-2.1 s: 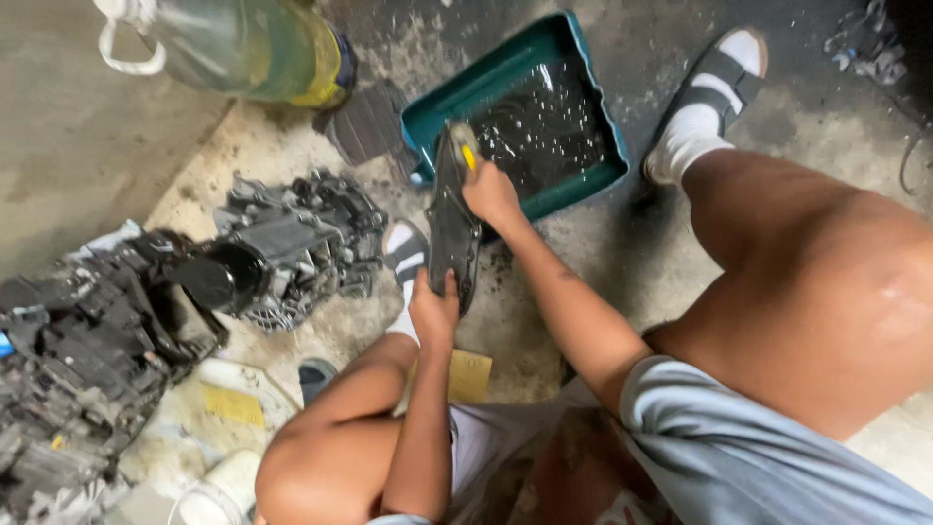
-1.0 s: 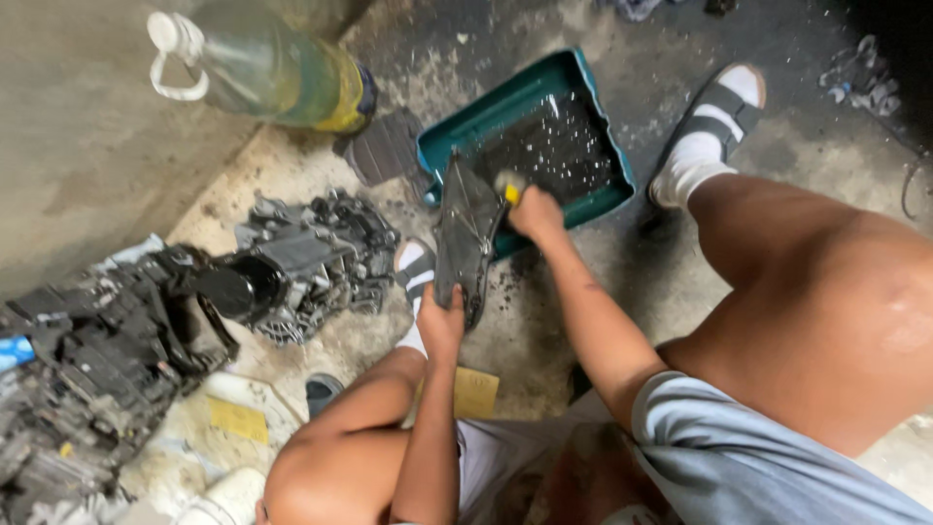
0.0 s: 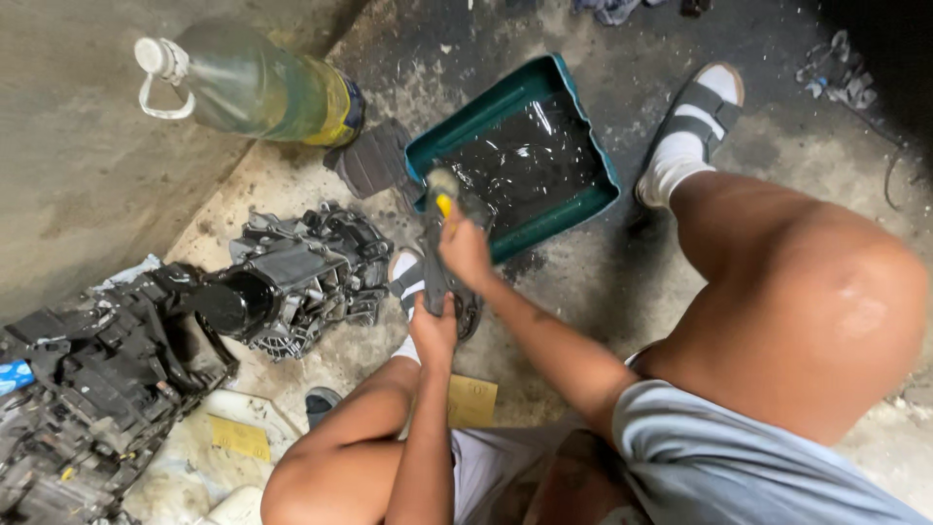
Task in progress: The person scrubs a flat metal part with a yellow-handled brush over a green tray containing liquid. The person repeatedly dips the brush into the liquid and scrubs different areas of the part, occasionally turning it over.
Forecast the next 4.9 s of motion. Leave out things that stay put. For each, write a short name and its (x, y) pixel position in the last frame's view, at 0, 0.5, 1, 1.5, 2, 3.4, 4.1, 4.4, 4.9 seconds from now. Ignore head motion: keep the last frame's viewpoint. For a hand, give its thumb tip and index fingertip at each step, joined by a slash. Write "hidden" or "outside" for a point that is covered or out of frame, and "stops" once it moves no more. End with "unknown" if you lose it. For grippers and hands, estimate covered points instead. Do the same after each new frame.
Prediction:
flat gray metal cover: (445, 265) (459, 252) (460, 244) (446, 257) (440, 262) (436, 275) (456, 263) (446, 261) (450, 257)
yellow-handled brush: (445, 204) (467, 176) (525, 160) (473, 232) (486, 252) (467, 295) (504, 246) (479, 269) (463, 297)
left hand: (450, 294)/(429, 286) (454, 296)/(434, 292) (450, 294)/(436, 289) (422, 284)/(417, 288) (414, 281)/(411, 285) (411, 280)/(415, 282) (432, 287)/(430, 285) (423, 283)/(423, 283) (421, 288)/(424, 292)
right hand: (449, 212)/(453, 190) (462, 187)/(463, 181) (521, 168)/(528, 155) (471, 240)/(470, 227) (497, 267)/(492, 247) (484, 311)/(488, 307) (504, 259)/(509, 255) (490, 293)/(492, 271) (475, 329)/(479, 302)

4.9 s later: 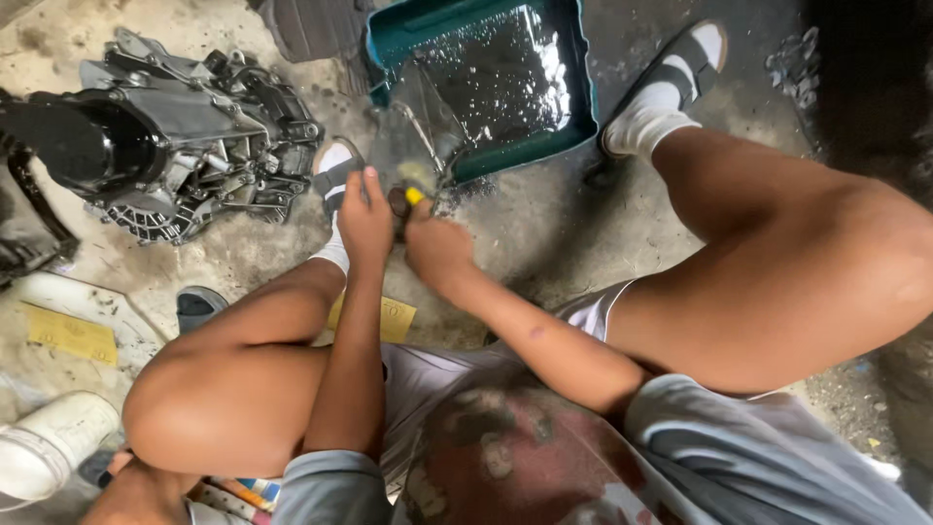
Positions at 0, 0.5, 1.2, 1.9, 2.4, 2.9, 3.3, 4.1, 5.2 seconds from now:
yellow-handled brush: (414, 195) (404, 173) (399, 197) (429, 229) (445, 210) (448, 231) (450, 218) (449, 225) (469, 166)
left hand: (372, 170)/(371, 179) (357, 165)/(368, 167) (352, 159)/(355, 159) (369, 161)/(367, 160) (375, 161)/(378, 162) (385, 157)/(386, 157) (382, 159)/(384, 159) (379, 158)/(381, 159) (374, 153)/(382, 155)
right hand: (422, 234)/(431, 206) (425, 217)/(424, 197) (426, 248)/(425, 231) (454, 265)/(451, 218) (462, 258)/(457, 221) (466, 256)/(457, 226) (462, 251)/(457, 234) (465, 250)/(451, 218) (482, 176)/(479, 144)

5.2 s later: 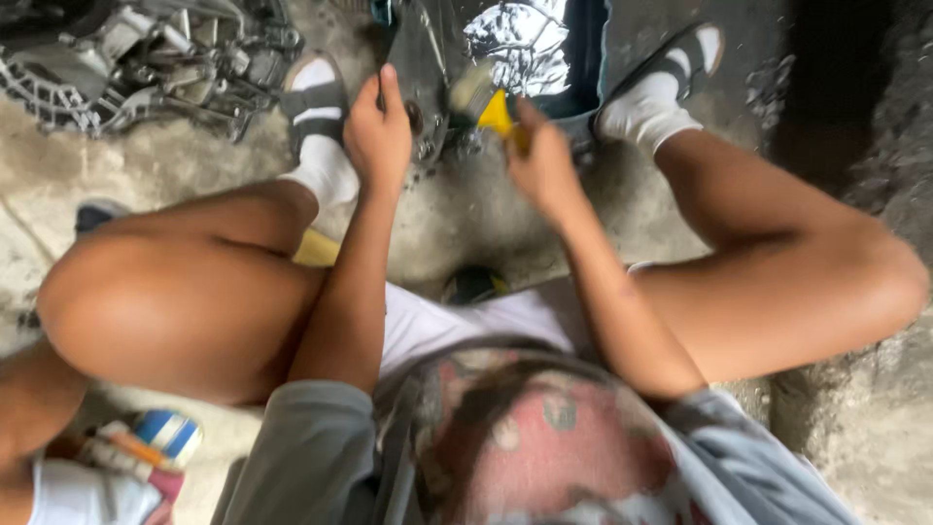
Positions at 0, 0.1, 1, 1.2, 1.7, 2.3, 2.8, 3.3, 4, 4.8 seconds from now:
flat gray metal cover: (421, 80) (434, 52) (433, 67) (442, 68) (447, 68) (450, 67) (427, 52) (488, 66) (481, 116) (472, 107)
yellow-handled brush: (496, 112) (475, 138) (472, 127) (464, 151) (468, 138) (459, 155) (467, 136) (582, 59) (546, 94) (506, 55)
left hand: (391, 73)/(392, 81) (396, 66)/(395, 69) (418, 73)/(413, 71) (422, 75)/(415, 73) (425, 71)/(419, 72) (424, 75)/(415, 75) (401, 69)/(392, 67) (457, 139)/(464, 94) (468, 209)/(480, 160) (476, 178)/(480, 146)
right hand: (508, 126)/(512, 90) (489, 161)/(491, 144) (477, 157)/(477, 154) (475, 172)/(475, 169) (470, 174)/(473, 168) (464, 190)/(466, 170) (486, 142)/(478, 143) (581, 78)/(574, 70) (541, 98)/(560, 89) (507, 72)/(515, 63)

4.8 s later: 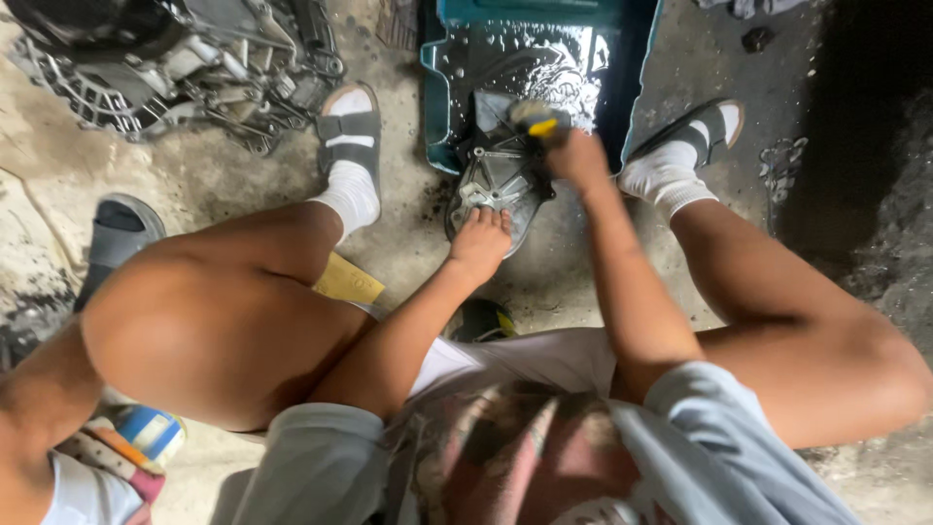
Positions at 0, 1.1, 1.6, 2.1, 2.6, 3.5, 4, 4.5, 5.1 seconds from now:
flat gray metal cover: (503, 168) (490, 172) (514, 150) (452, 91) (470, 103) (497, 112) (505, 121) (491, 120) (494, 129)
yellow-handled brush: (542, 127) (499, 139) (608, 116) (572, 147) (511, 149) (496, 151) (591, 139) (483, 135) (526, 151)
left hand: (499, 233)/(506, 203) (495, 250)/(505, 213) (517, 210)/(514, 145) (440, 111)/(415, 88) (443, 114)/(438, 97) (446, 127)/(437, 108) (452, 133)/(453, 113) (436, 123)/(432, 116) (458, 125)/(451, 112)
right hand: (541, 143)/(549, 133) (499, 147)/(510, 147) (602, 112)/(613, 107) (548, 177)/(574, 156) (519, 168)/(505, 159) (492, 183)/(511, 155) (575, 149)/(591, 145) (479, 149)/(475, 178) (523, 166)/(523, 173)

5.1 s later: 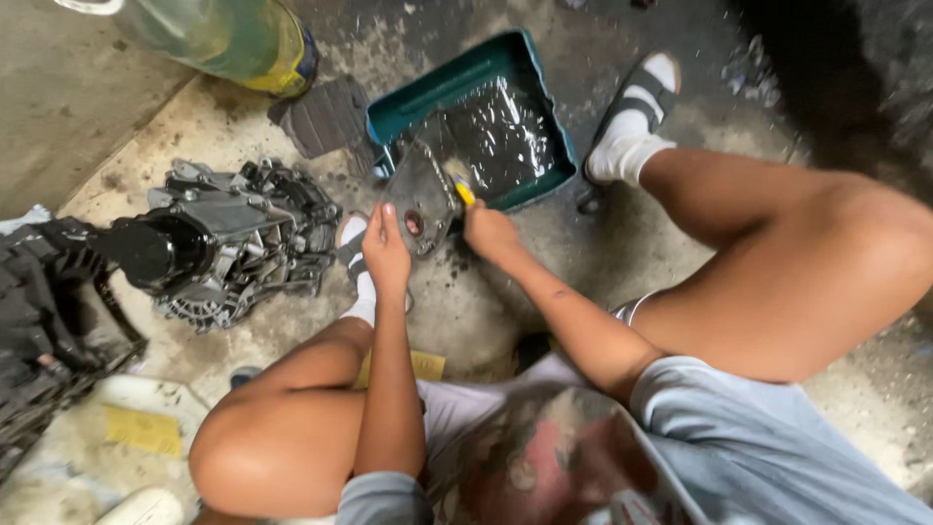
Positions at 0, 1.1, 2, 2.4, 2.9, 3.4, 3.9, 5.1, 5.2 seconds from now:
flat gray metal cover: (421, 193) (400, 190) (421, 180) (421, 182) (417, 184) (413, 180) (407, 184) (409, 196) (407, 188)
yellow-handled brush: (465, 193) (493, 165) (513, 150) (507, 161) (449, 186) (445, 184) (439, 214) (461, 178) (429, 184)
left hand: (388, 205)/(388, 198) (386, 199)/(378, 193) (390, 196)/(383, 191) (389, 201)/(380, 197) (395, 197)/(389, 192) (419, 192)/(412, 180) (403, 200)/(397, 189) (395, 202)/(390, 196) (393, 202)/(389, 197)
right hand: (467, 205)/(475, 210) (498, 170)/(495, 178) (514, 142)/(520, 139) (499, 163)/(507, 169) (451, 203)/(459, 207) (445, 199)/(453, 202) (443, 221)/(444, 205) (459, 182)/(458, 172) (433, 199)/(434, 191)

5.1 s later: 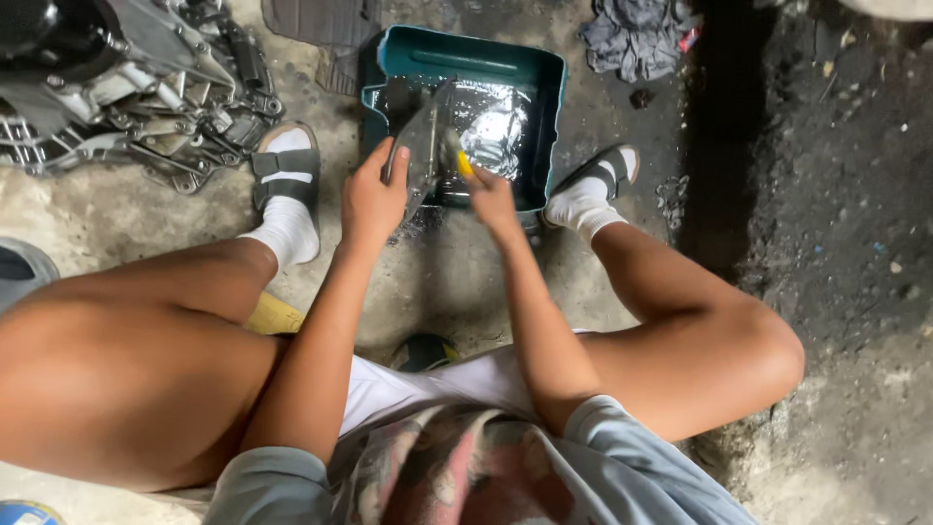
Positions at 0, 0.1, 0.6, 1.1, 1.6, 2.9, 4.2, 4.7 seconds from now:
flat gray metal cover: (418, 153) (418, 144) (426, 148) (413, 152) (411, 170) (462, 155) (401, 150) (407, 154)
yellow-handled brush: (464, 163) (440, 153) (434, 160) (522, 171) (461, 155) (552, 109) (498, 179) (419, 183)
left hand: (405, 152)/(392, 141) (401, 151)/(388, 141) (408, 157)/(397, 136) (385, 148)/(377, 147) (373, 155)/(377, 166) (413, 132)/(418, 145) (373, 149)/(367, 146) (374, 151)/(376, 151)
right hand: (463, 166)/(461, 156) (439, 170)/(439, 161) (428, 192)/(434, 181) (516, 172)/(526, 177) (463, 169)/(466, 165) (547, 136)/(553, 124) (490, 184)/(497, 184) (430, 219)/(438, 196)

